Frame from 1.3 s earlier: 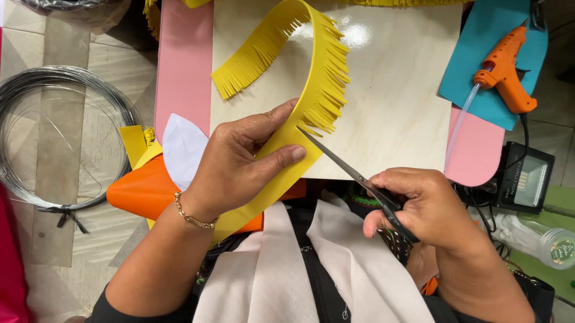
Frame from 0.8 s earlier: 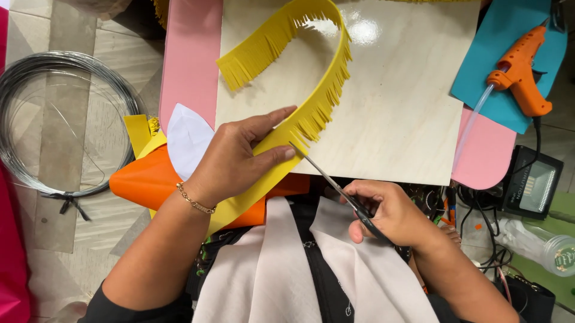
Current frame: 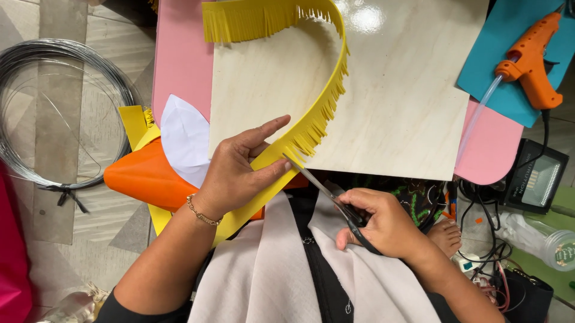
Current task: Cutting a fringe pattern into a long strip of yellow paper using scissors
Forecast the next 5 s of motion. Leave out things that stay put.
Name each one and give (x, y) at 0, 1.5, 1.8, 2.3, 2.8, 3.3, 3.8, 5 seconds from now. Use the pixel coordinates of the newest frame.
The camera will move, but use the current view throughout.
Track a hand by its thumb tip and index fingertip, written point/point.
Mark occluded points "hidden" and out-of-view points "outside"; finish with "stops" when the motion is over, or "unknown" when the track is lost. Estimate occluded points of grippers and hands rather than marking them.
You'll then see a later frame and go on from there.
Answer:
long yellow fringed strip: (327, 100) (323, 104) (296, 87) (311, 111) (305, 113) (300, 114) (301, 116) (294, 122)
left hand: (290, 163)/(288, 119) (286, 169)/(282, 138) (270, 156)/(262, 130) (287, 168)/(283, 135) (286, 167)/(278, 132) (286, 172)/(278, 130) (288, 175)/(281, 130) (283, 170)/(276, 133)
right hand: (329, 245)/(339, 213) (321, 235)/(331, 213) (326, 243)/(336, 211) (321, 246)/(330, 212) (323, 241)/(332, 213) (324, 246)/(332, 212) (322, 239)/(331, 215) (324, 237)/(332, 215)

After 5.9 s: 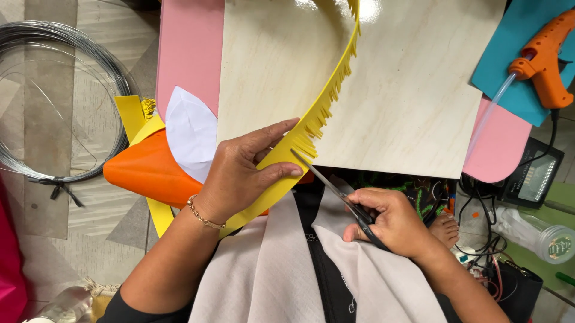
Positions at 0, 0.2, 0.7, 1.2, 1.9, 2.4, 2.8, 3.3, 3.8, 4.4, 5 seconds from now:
long yellow fringed strip: (312, 118) (314, 119) (319, 114) (320, 115) (305, 113) (320, 114) (319, 114) (311, 108) (322, 107) (330, 107) (310, 94)
black-handled scissors: (346, 199) (350, 196) (356, 196) (358, 197) (358, 199) (361, 198) (360, 196) (362, 199) (367, 194) (371, 191) (374, 191)
left hand: (303, 165)/(296, 117) (290, 157)/(289, 125) (295, 148)/(297, 116) (296, 148)/(301, 117) (288, 137)/(290, 104) (300, 142)/(302, 109) (302, 141)/(306, 109) (299, 128)/(299, 97) (307, 132)/(308, 101) (316, 132)/(319, 101) (301, 119)/(295, 84)
right hand: (339, 235)/(345, 211) (342, 232)/(348, 209) (344, 231)/(350, 207) (344, 232)/(351, 207) (354, 244)/(353, 207) (354, 239)/(353, 205) (346, 229)/(352, 204) (355, 242)/(357, 205) (356, 235)/(362, 200) (358, 227)/(368, 202) (361, 228)/(368, 196)

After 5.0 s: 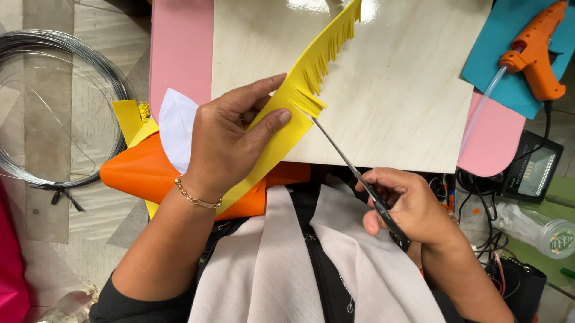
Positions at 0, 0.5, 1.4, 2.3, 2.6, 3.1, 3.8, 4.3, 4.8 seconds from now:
long yellow fringed strip: (296, 90) (318, 99) (320, 94) (306, 85) (322, 95) (307, 85) (318, 97) (297, 90) (321, 98)
left hand: (288, 114)/(281, 80) (308, 126)/(305, 91) (304, 130)/(304, 82) (297, 122)/(291, 73) (307, 133)/(308, 85) (298, 121)/(291, 75) (309, 132)/(308, 85) (296, 116)/(286, 71) (316, 131)/(313, 85)

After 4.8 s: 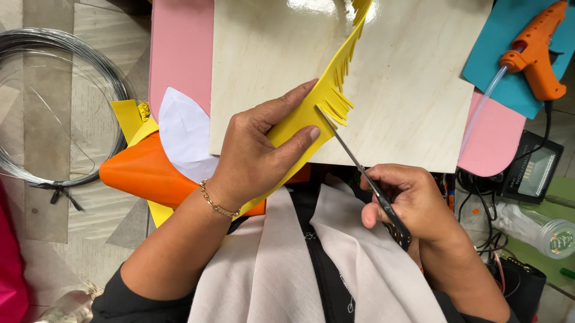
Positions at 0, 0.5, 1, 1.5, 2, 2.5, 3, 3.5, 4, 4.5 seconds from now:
left hand: (317, 130)/(314, 83) (312, 123)/(305, 78) (315, 127)/(312, 80) (318, 129)/(311, 81) (314, 120)/(306, 73) (318, 123)/(310, 78) (318, 120)/(312, 75) (321, 123)/(313, 78) (321, 122)/(313, 77) (320, 116)/(313, 72)
right hand: (356, 213)/(366, 188) (359, 227)/(364, 191) (366, 228)/(365, 186) (358, 218)/(374, 193) (359, 226)/(366, 189) (359, 220)/(365, 188) (358, 223)/(366, 187) (354, 216)/(375, 194) (364, 224)/(370, 186) (363, 219)/(370, 189)

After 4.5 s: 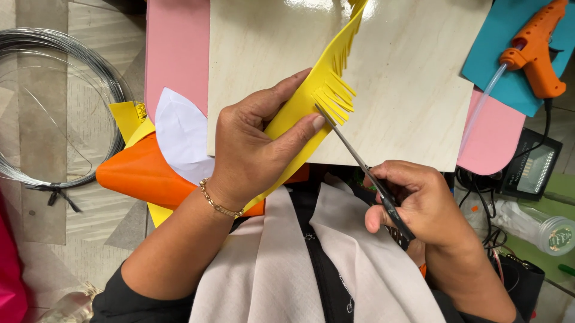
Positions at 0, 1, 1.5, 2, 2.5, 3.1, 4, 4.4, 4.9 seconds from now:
long yellow fringed strip: (317, 90) (311, 91) (317, 91) (318, 92) (298, 85) (315, 91) (320, 95) (314, 96) (321, 98)
left hand: (319, 118)/(311, 74) (322, 121)/(306, 75) (327, 124)/(314, 73) (328, 129)/(316, 76) (317, 123)/(294, 62) (331, 134)/(308, 73) (333, 140)/(316, 80) (317, 131)/(312, 87) (322, 133)/(318, 85)
right hand: (363, 221)/(369, 190) (369, 225)/(370, 187) (367, 225)/(375, 187) (360, 221)/(373, 186) (365, 223)/(374, 186) (359, 222)/(376, 182) (358, 221)/(376, 191) (360, 221)/(382, 196) (362, 229)/(377, 192)

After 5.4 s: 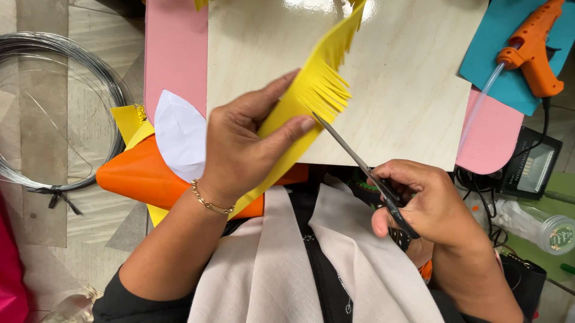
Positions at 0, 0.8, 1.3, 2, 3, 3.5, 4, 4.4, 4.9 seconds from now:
long yellow fringed strip: (305, 90) (314, 99) (317, 97) (315, 93) (316, 96) (316, 96) (299, 89) (313, 93) (315, 94)
left hand: (310, 121)/(297, 74) (318, 134)/(310, 84) (314, 133)/(309, 82) (315, 125)/(310, 75) (319, 130)/(312, 80) (320, 131)/(314, 82) (307, 125)/(291, 68) (317, 129)/(306, 76) (316, 131)/(308, 77)

